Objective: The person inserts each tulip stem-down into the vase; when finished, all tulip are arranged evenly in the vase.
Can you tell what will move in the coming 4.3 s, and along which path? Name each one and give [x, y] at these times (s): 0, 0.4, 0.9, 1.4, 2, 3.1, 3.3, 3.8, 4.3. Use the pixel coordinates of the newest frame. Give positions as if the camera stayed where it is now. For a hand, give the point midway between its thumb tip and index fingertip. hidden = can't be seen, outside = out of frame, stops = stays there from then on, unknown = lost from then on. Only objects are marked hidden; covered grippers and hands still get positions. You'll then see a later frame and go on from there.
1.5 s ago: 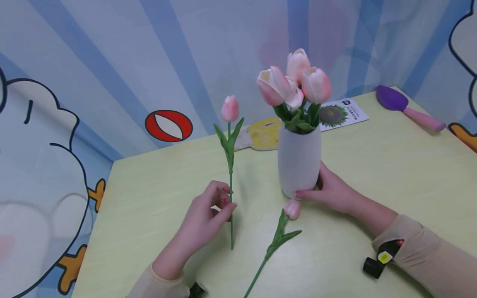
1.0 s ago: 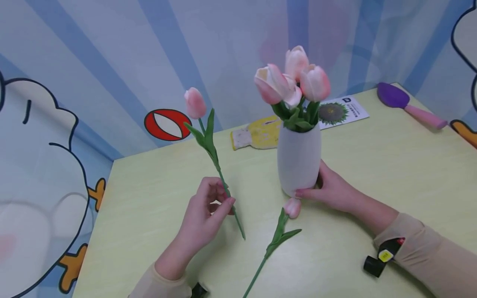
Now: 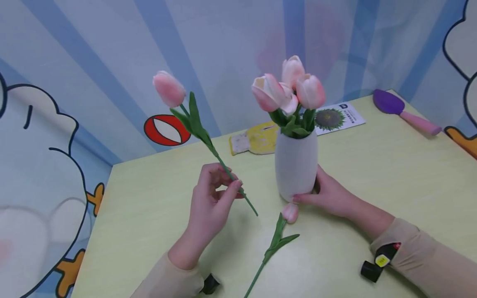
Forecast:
pink tulip with green stem: [206, 140] [202, 127] [189, 109] [183, 106] [156, 92] [136, 86] [129, 93] [128, 88] [146, 97]
left hand: [236, 176] [239, 166] [239, 152] [245, 146] [236, 130] [220, 114] [219, 115] [217, 111] [230, 114]

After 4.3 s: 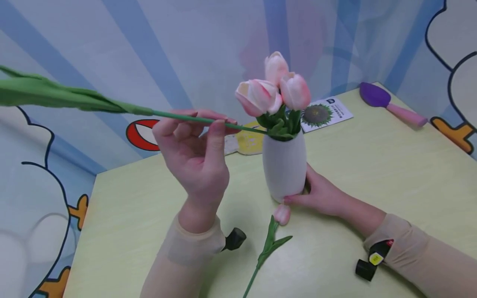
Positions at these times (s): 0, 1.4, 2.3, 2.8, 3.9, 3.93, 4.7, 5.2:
pink tulip with green stem: [112, 106] [178, 96] [184, 102] [181, 103] [215, 106] [219, 107] [249, 110] [249, 112]
left hand: [209, 119] [253, 122] [256, 125] [230, 118] [240, 120] [242, 121] [261, 138] [261, 136]

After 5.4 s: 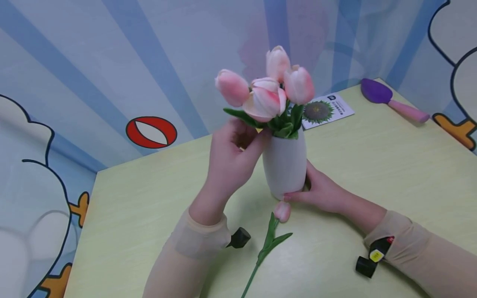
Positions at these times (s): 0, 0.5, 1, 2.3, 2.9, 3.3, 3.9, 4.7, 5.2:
pink tulip with green stem: [250, 113] [247, 106] [245, 92] stops
left hand: [262, 135] [261, 130] [256, 147] [247, 232] [246, 252] [246, 253] [256, 265] [242, 272] [234, 265]

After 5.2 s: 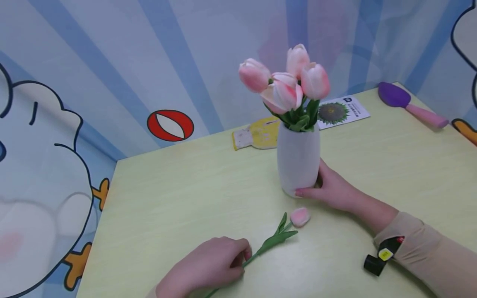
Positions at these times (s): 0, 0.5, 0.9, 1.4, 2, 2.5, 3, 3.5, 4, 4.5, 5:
pale pink tulip with green stem: [265, 247] [263, 244] [258, 231] [247, 225] [237, 205] [226, 190] [193, 168] [174, 154] [187, 140] [175, 112] [152, 105]
left hand: [243, 256] [244, 250] [239, 244] [228, 238] [225, 223] [221, 210] [211, 197] [207, 185] [224, 170] [235, 149] [228, 138]

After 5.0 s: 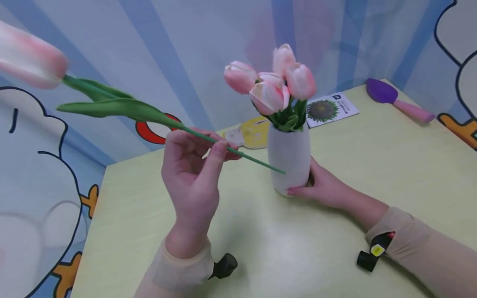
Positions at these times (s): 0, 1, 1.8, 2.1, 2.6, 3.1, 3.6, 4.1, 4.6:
pale pink tulip with green stem: [136, 110] [93, 126] [135, 124] [138, 115] [164, 74] [192, 95] [208, 95] [244, 102] [249, 103]
left hand: [216, 141] [198, 124] [220, 124] [222, 117] [236, 95] [249, 101] [246, 109] [274, 127] [273, 124]

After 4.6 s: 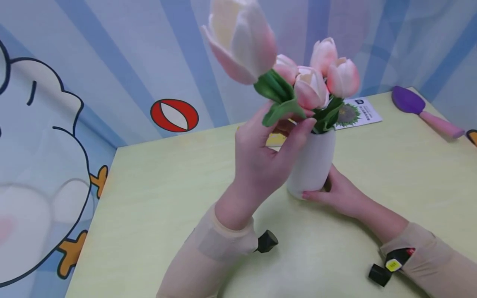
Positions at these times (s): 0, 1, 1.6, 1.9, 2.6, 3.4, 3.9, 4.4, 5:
pale pink tulip with green stem: [280, 98] [291, 93] [297, 97] [300, 97] [310, 105] [315, 107] [316, 105] stops
left hand: [304, 122] [302, 124] [303, 128] [302, 122] [305, 126] [301, 119] [304, 110] [310, 109] [308, 104]

